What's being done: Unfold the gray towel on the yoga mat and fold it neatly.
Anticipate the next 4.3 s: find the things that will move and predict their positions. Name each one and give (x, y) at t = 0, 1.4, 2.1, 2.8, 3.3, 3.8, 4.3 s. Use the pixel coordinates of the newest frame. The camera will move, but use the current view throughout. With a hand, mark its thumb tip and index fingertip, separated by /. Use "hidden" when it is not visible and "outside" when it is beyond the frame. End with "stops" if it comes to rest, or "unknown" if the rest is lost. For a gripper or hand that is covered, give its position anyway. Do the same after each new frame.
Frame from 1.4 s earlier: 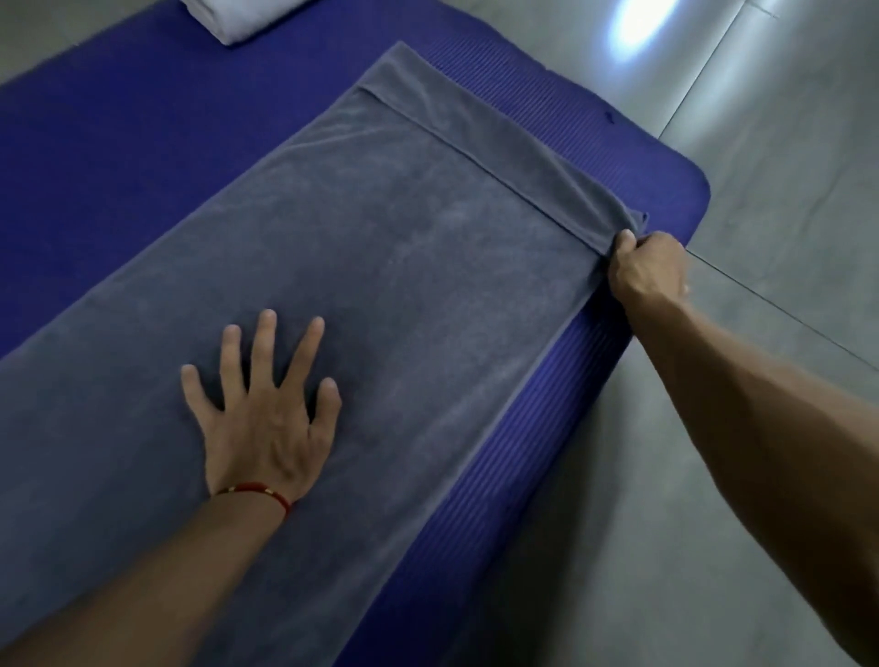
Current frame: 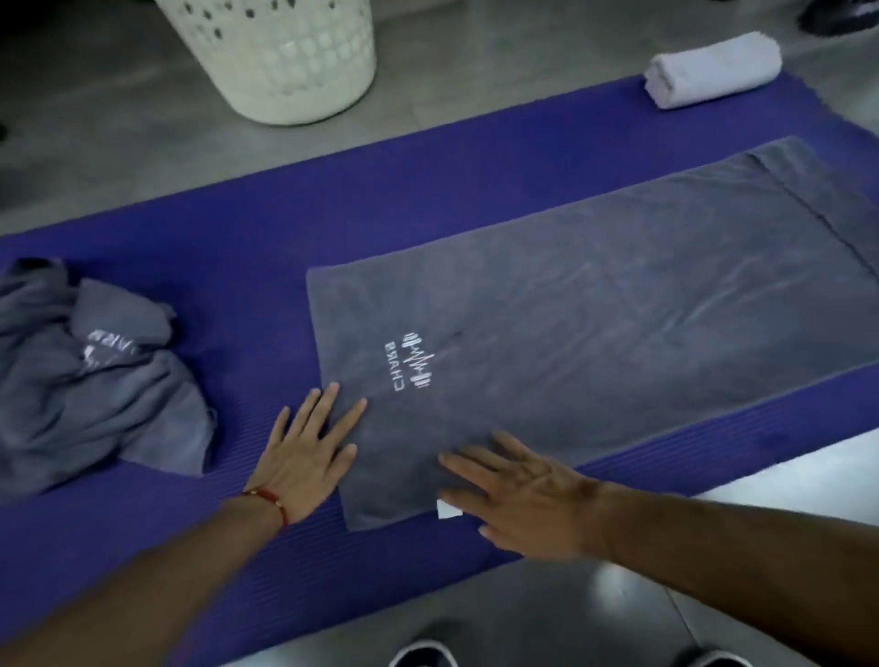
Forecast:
gray towel with white logo: (591, 323) (661, 286) (740, 296) (754, 290) (742, 290) (756, 285) (607, 144)
left hand: (350, 441)/(358, 396) (426, 241)/(420, 237) (797, 93)/(799, 90) (786, 145)/(787, 143) (794, 143)/(800, 136) (627, 140)/(633, 134) outside
right hand: (494, 540)/(457, 493) (746, 339)/(768, 348) outside outside outside outside outside

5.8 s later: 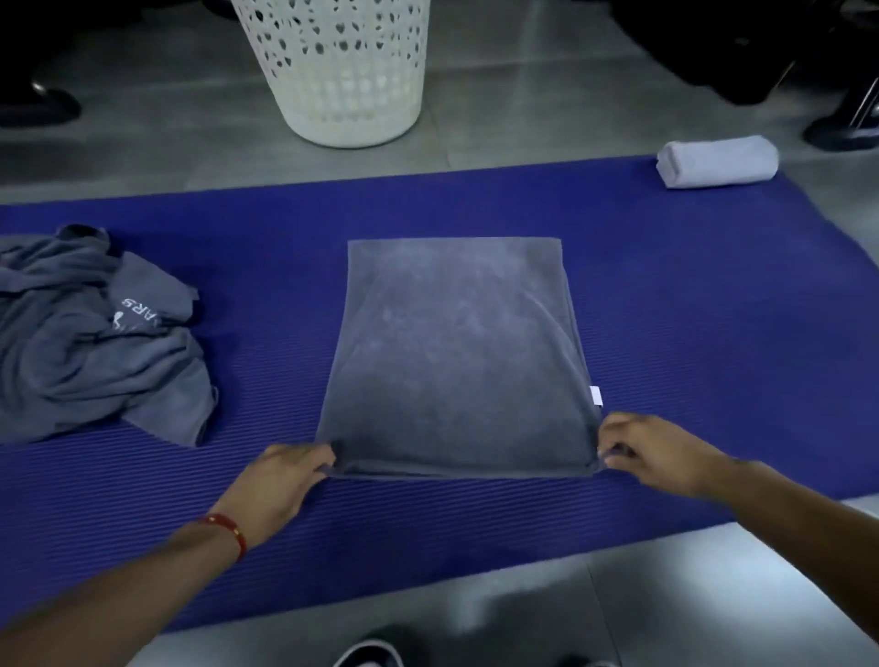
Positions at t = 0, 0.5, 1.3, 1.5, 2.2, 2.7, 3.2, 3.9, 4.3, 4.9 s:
gray towel with white logo: (460, 355) (461, 384) (469, 372) (465, 377) (465, 377) (465, 377) (465, 377) (465, 377) (450, 380) (454, 372)
left hand: (322, 463)/(327, 471) (378, 415)/(385, 390) (426, 389)/(428, 351) (426, 389)/(428, 351) (357, 274)/(349, 255) (366, 269)/(357, 254) (394, 407)/(383, 368) (413, 527)/(430, 482) (393, 536)/(428, 482) (329, 489)/(347, 466)
right hand: (607, 463)/(605, 467) (589, 358)/(587, 366) (545, 250)/(558, 249) (550, 254)/(574, 246) (485, 323)/(501, 294) (486, 325)/(500, 294) (506, 370)/(503, 336) (578, 515)/(516, 483) (568, 504)/(546, 477) (597, 477)/(595, 468)

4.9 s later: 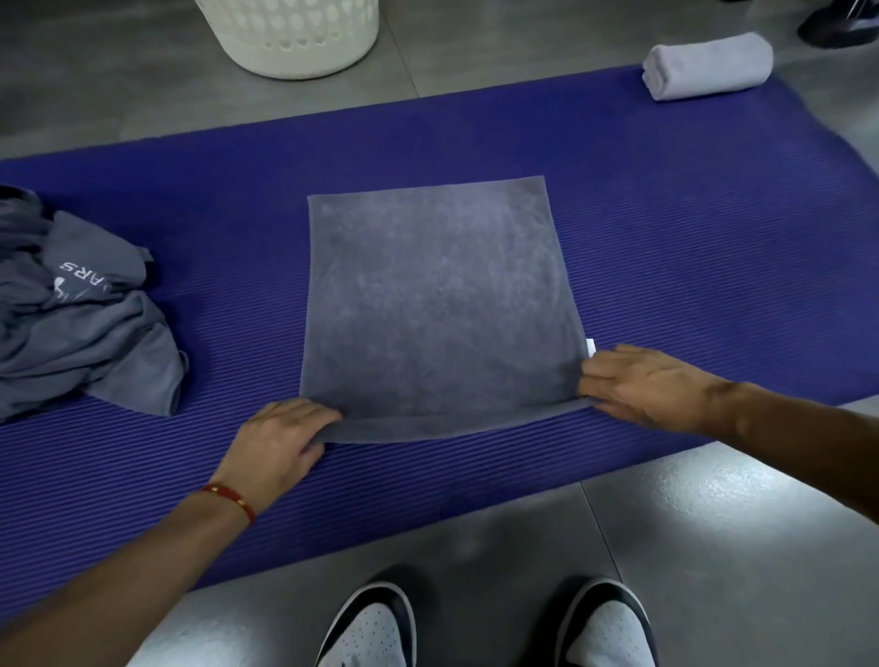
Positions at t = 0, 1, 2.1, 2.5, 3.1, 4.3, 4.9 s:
gray towel with white logo: (439, 314) (448, 336) (442, 320) (446, 321) (391, 325) (384, 324) (423, 364)
left hand: (319, 443)/(336, 419) (306, 296)/(308, 298) (432, 376)/(433, 336) (455, 394)/(466, 353) (315, 351)/(321, 345) (441, 398)/(394, 347) (403, 448)/(431, 407)
right hand: (593, 405)/(590, 397) (577, 274)/(581, 281) (555, 301)/(579, 317) (554, 302)/(560, 309) (366, 288)/(375, 289) (425, 312)/(439, 304) (528, 396)/(472, 345)

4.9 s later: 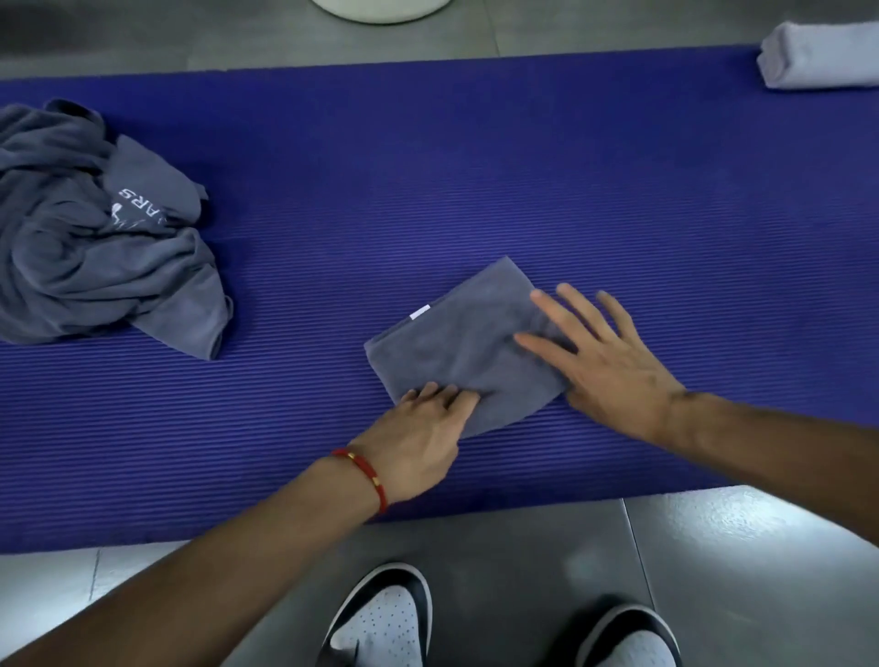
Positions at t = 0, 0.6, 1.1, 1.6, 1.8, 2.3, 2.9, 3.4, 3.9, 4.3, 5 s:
gray towel with white logo: (470, 347) (460, 386) (450, 380) (452, 374) (452, 374) (478, 358) (663, 257) (657, 260) (666, 253) (851, 117) outside
left hand: (441, 433)/(476, 394) (373, 380)/(374, 377) (369, 358)/(361, 367) (373, 350)/(359, 355) (373, 354)/(360, 365) (405, 338)/(411, 349) (623, 243)/(614, 249) (586, 180)/(588, 157) (577, 189)/(581, 163) (571, 198)/(573, 172) (644, 114)/(642, 97)
right hand: (579, 398)/(528, 334) (531, 362)/(529, 364) (485, 403)/(485, 330) (493, 344)/(497, 329) (505, 340)/(539, 325) (549, 325)/(556, 346) (766, 203)/(768, 229) (670, 238)/(727, 259) (694, 217)/(737, 189) outside outside

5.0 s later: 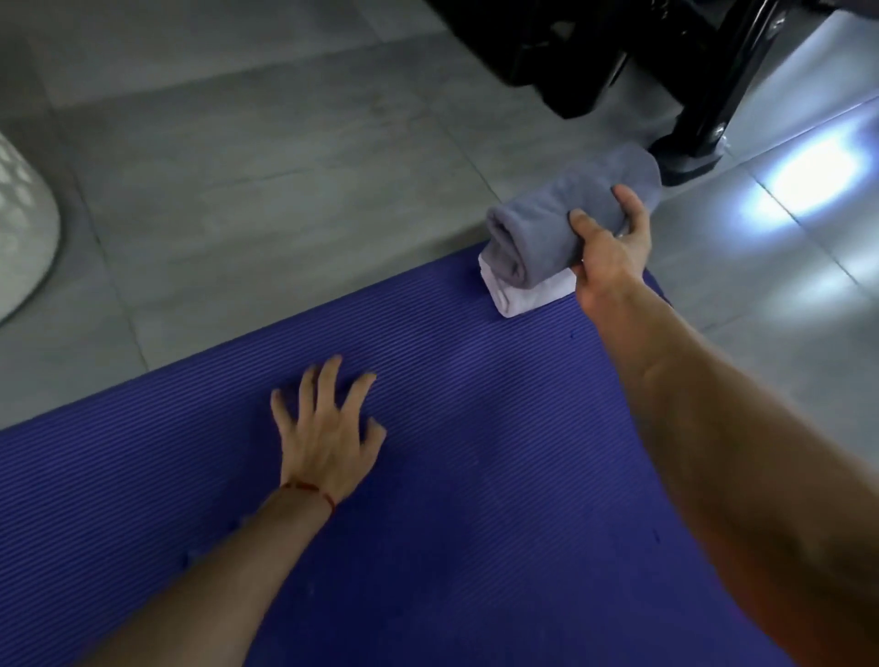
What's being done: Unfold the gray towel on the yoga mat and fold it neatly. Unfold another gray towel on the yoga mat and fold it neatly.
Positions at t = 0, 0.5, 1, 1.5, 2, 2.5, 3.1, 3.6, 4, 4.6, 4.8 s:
gray towel with white logo: (570, 217) (571, 241) (570, 240) (559, 253) stops
left hand: (368, 423)/(364, 383) (393, 387)/(388, 340) (392, 388)/(387, 342) (393, 392)/(386, 346) (394, 386)/(388, 341) (343, 549)/(334, 483) outside/(187, 653) outside outside outside outside
right hand: (566, 211)/(609, 183) (572, 241)/(609, 229) (535, 229)/(596, 205) (507, 261)/(561, 216) (477, 315)/(508, 254) (371, 591)/(411, 512) (374, 574)/(411, 510) outside outside outside outside

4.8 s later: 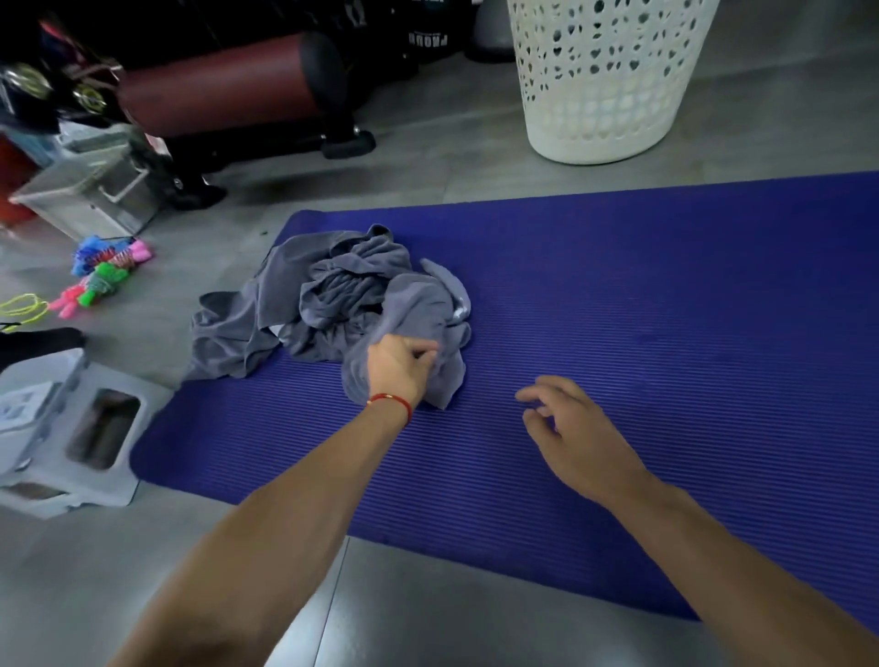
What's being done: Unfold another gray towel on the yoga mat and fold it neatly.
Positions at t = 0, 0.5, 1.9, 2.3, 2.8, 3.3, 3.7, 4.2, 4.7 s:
crumpled gray towel with white logo: (409, 330) (527, 428) (745, 426) (738, 450) (740, 459) (769, 460) (793, 440) (797, 464) (812, 477)
left hand: (429, 354)/(434, 349) (502, 413)/(492, 386) (672, 501)/(648, 489) (556, 443)/(559, 388) (603, 331)/(618, 326) (678, 411)/(661, 342) (686, 388)/(690, 358) (672, 453)/(684, 389) (721, 412)/(763, 409)
right hand: (526, 411)/(516, 394) (576, 441)/(560, 432) outside (739, 487)/(678, 435) (714, 434)/(703, 357) (725, 342)/(700, 326) (780, 319)/(772, 293) outside outside

